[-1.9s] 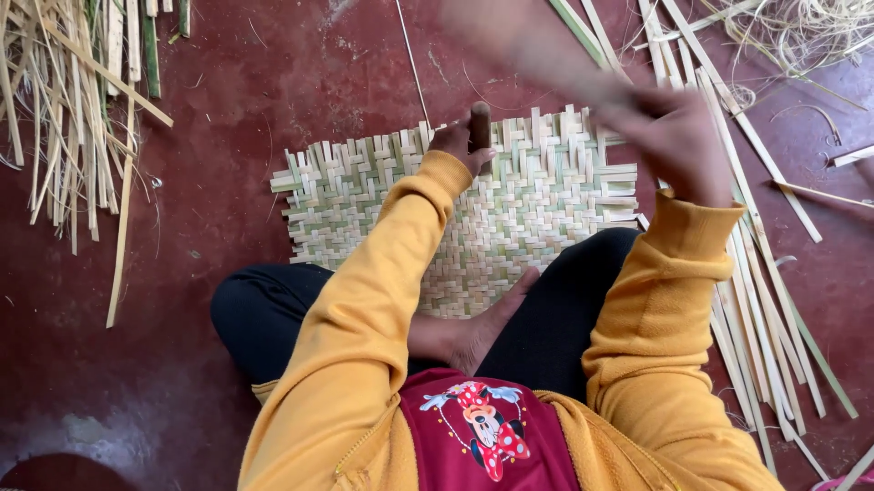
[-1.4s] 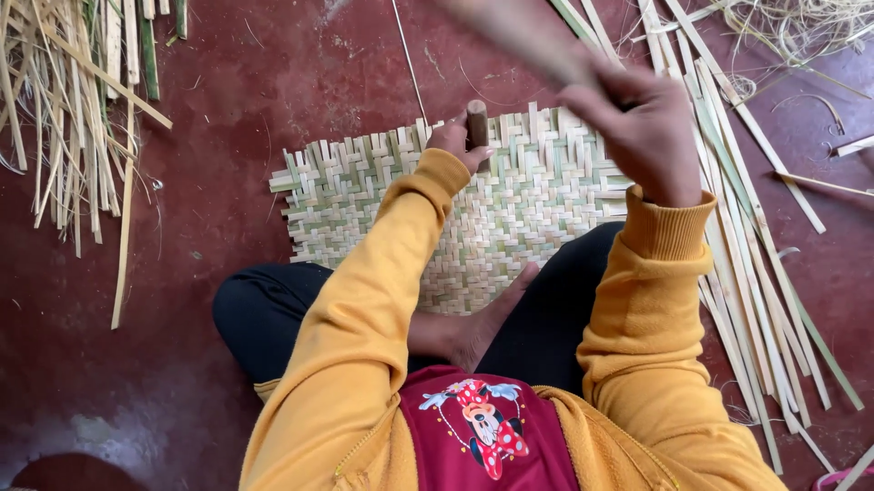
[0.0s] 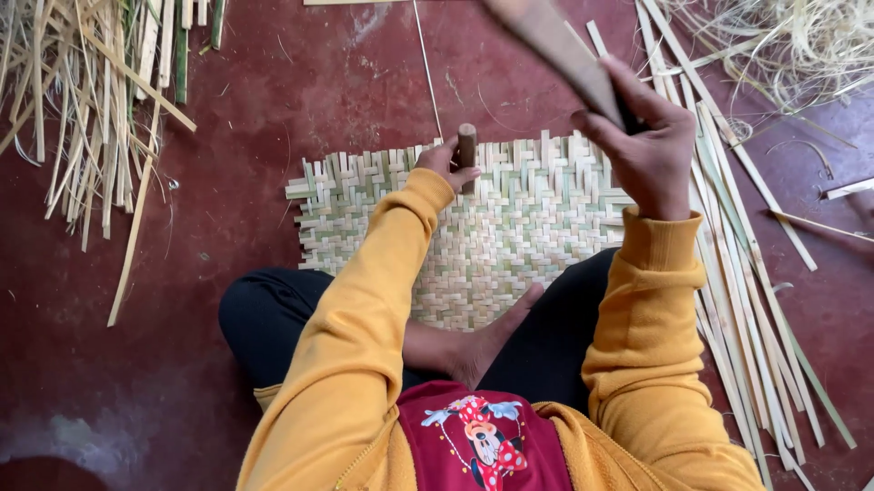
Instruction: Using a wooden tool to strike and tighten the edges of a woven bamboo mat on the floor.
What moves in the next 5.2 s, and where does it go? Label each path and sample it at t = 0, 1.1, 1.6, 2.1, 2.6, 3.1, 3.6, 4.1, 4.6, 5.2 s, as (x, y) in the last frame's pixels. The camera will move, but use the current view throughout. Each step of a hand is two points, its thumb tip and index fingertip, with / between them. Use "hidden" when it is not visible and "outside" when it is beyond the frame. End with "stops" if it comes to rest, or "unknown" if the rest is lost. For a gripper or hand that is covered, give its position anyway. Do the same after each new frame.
long flat wooden mallet: (560, 52) (578, 24) (554, 34) (627, 48) (577, 59) (624, 63) (507, 55) (482, 45) (469, 64) (445, 62)
short wooden peg: (466, 155) (425, 152) (431, 152) (438, 151) (412, 149) (423, 154) (422, 152) (410, 138) (401, 140) (415, 135)
left hand: (477, 173)/(467, 148) (437, 169)/(423, 151) (441, 171)/(432, 149) (446, 171)/(440, 149) (428, 166)/(414, 149) (434, 171)/(424, 153) (438, 168)/(415, 141) (432, 160)/(403, 130) (417, 157)/(393, 129) (431, 151)/(414, 134)
right hand: (562, 116)/(598, 59) (578, 117)/(614, 47) (544, 113)/(573, 48) (545, 112)/(556, 73) (562, 113)/(574, 106) (561, 107)/(579, 75) (534, 135)/(537, 116) (541, 144)/(547, 123) (508, 153)/(507, 113) (476, 152)/(480, 137)

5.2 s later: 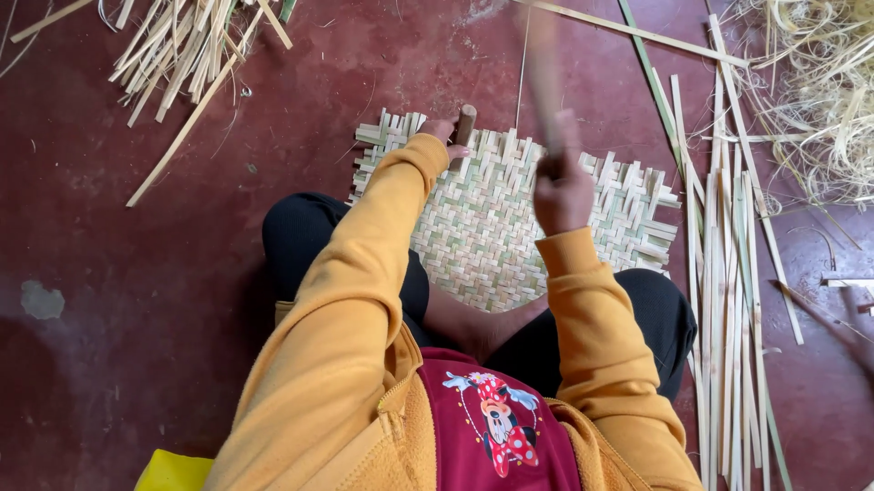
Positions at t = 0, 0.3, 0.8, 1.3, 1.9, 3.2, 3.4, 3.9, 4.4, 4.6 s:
long flat wooden mallet: (545, 75) (535, 71) (484, 90) (562, 78) (482, 75) (434, 127) (450, 92) (488, 87) (421, 131) (469, 105)
short wooden peg: (462, 134) (463, 135) (446, 123) (429, 127) (436, 132) (407, 132) (413, 132) (375, 113) (367, 127) (332, 130)
left hand: (473, 152)/(459, 132) (473, 153)/(455, 139) (456, 147)/(442, 109) (445, 151)/(423, 135) (447, 158)/(430, 133) (419, 147)/(405, 129) (426, 150)/(411, 130) (384, 131)/(374, 113) (384, 135)/(366, 125) (344, 117)/(326, 122)
right hand: (542, 164)/(550, 152) (546, 163)/(564, 112) (522, 175)/(529, 125) (549, 153)/(595, 105) (527, 174)/(528, 122) (494, 186)/(481, 141) (496, 182)/(491, 133) (503, 179)/(521, 125) (476, 197)/(471, 149) (488, 195)/(500, 154)

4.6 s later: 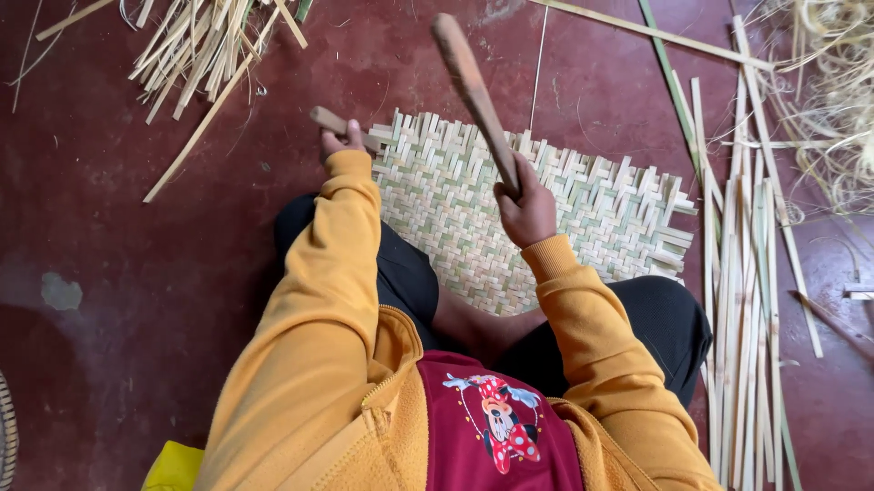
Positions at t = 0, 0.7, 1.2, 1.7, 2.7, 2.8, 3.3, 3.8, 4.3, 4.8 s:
long flat wooden mallet: (478, 102) (519, 201) (517, 213) (510, 194) (573, 14) (576, 22) (716, 221) (775, 230) (776, 226) (788, 226)
short wooden peg: (344, 130) (407, 126) (433, 122) (440, 123) (455, 118) (444, 116) (451, 140) (613, 155) (672, 154) (676, 151)
left hand: (356, 118)/(338, 122) (419, 128)/(408, 127) (442, 136)/(431, 110) (449, 136)/(447, 117) (457, 130)/(455, 106) (454, 123)/(443, 104) (454, 128)/(432, 123) (624, 154)/(622, 140) (677, 168)/(677, 149) (684, 166)/(680, 146)
right hand: (495, 189)/(507, 150) (519, 266)/(527, 259) (524, 276)/(537, 261) (516, 249)/(533, 217) (551, 116)/(591, 62) (551, 133)/(588, 83) (698, 290)/(735, 273) (709, 278)/(753, 277) (704, 274)/(749, 276) (713, 275)/(759, 277)

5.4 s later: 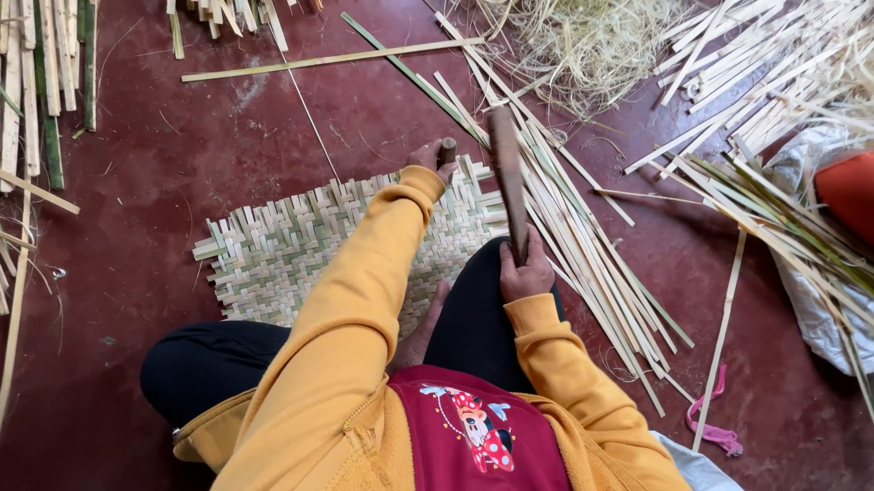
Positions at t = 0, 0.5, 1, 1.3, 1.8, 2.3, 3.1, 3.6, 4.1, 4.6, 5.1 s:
long flat wooden mallet: (509, 180) (465, 140) (470, 136) (543, 147) (541, 191) (536, 187) (532, 185) (525, 185) (466, 94) (442, 103) (553, 77)
short wooden peg: (447, 157) (448, 161) (445, 154) (434, 157) (426, 160) (408, 166) (410, 164) (414, 168) (418, 167) (413, 163) (433, 161)
left hand: (458, 165)/(446, 154) (458, 165)/(448, 155) (459, 166)/(442, 147) (445, 164)/(430, 151) (439, 169)/(424, 154) (422, 175)/(410, 160) (421, 172)/(408, 152) (424, 178)/(412, 160) (427, 174)/(413, 155) (424, 167)/(405, 157) (445, 169)/(427, 147)
right hand: (497, 240)/(526, 219) (520, 171)/(513, 147) (514, 191)/(513, 158) (520, 229)/(542, 202) (514, 248)/(525, 233) (513, 246)/(522, 231) (512, 248)/(522, 233) (511, 248)/(521, 233) (485, 173)/(492, 158) (484, 182)/(490, 176) (544, 166)/(550, 157)

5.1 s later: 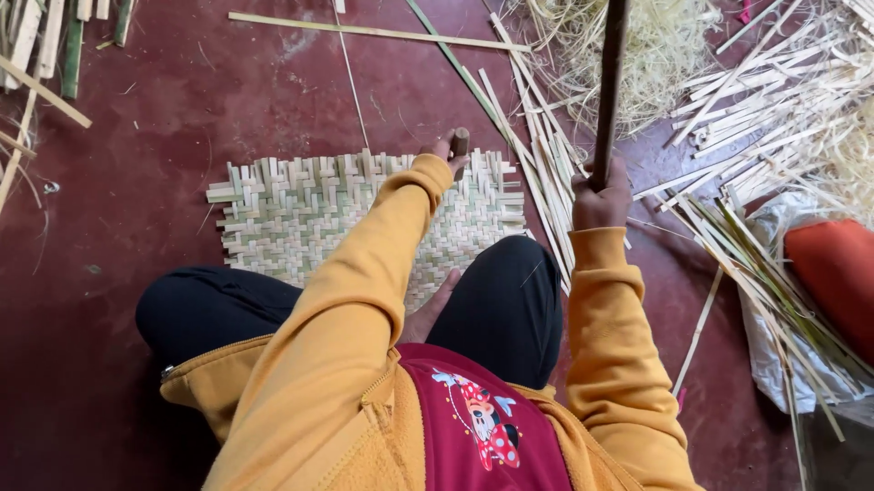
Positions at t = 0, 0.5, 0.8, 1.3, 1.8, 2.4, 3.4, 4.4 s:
long flat wooden mallet: (609, 89) (670, 71) (488, 142) (604, 142) (608, 199) (602, 199) (493, 163) (548, 175)
short wooden peg: (459, 150) (462, 153) (462, 155) (468, 148) (500, 153) (496, 136) (471, 163) (439, 149)
left hand: (470, 160)/(456, 135) (470, 166)/(458, 138) (470, 165)/(459, 142) (478, 155)/(463, 132) (514, 162)/(499, 144) (509, 150)/(493, 129) (482, 171)/(477, 144) (453, 154)/(438, 131)
right hand: (579, 176)/(587, 168) (619, 136)/(627, 130) (549, 188)/(550, 179) (551, 212)/(564, 210) (543, 242)/(549, 243) (543, 242)/(548, 243) (528, 226)/(534, 189) (538, 248)/(563, 214)

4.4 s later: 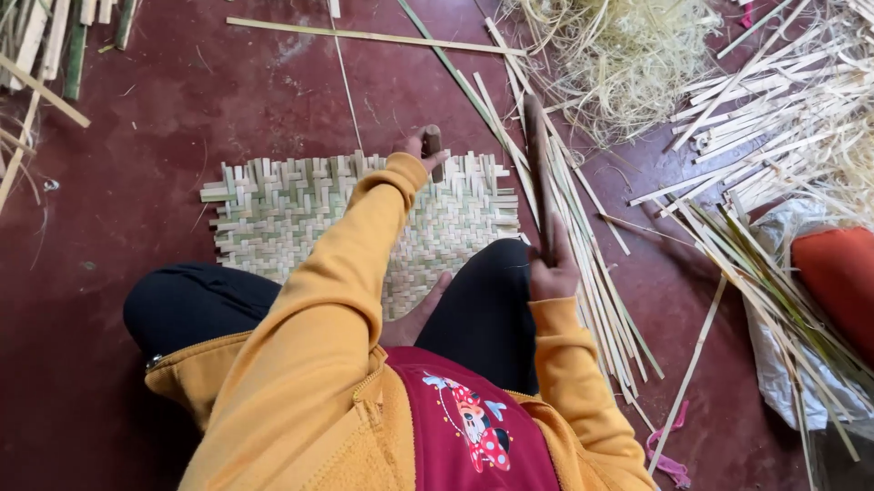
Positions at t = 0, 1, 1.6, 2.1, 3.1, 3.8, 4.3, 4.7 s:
long flat wooden mallet: (539, 177) (504, 189) (482, 91) (441, 112) (503, 67) (429, 79) (415, 120) (451, 62)
short wooden peg: (433, 150) (406, 154) (406, 155) (406, 153) (387, 147) (392, 150) (386, 149) (374, 147)
left hand: (447, 155)/(432, 132) (420, 164)/(407, 143) (418, 165)/(405, 143) (423, 158)/(399, 142) (401, 158)/(388, 139) (405, 163)/(390, 147) (398, 161)/(381, 138) (385, 157)/(373, 141)
right hand: (529, 249)/(555, 215) (504, 246)/(524, 217) (488, 181)/(493, 156) (486, 189)/(471, 147) (505, 155)/(532, 99) (468, 169)/(462, 122) (466, 185)/(459, 141) (473, 158)/(486, 107)

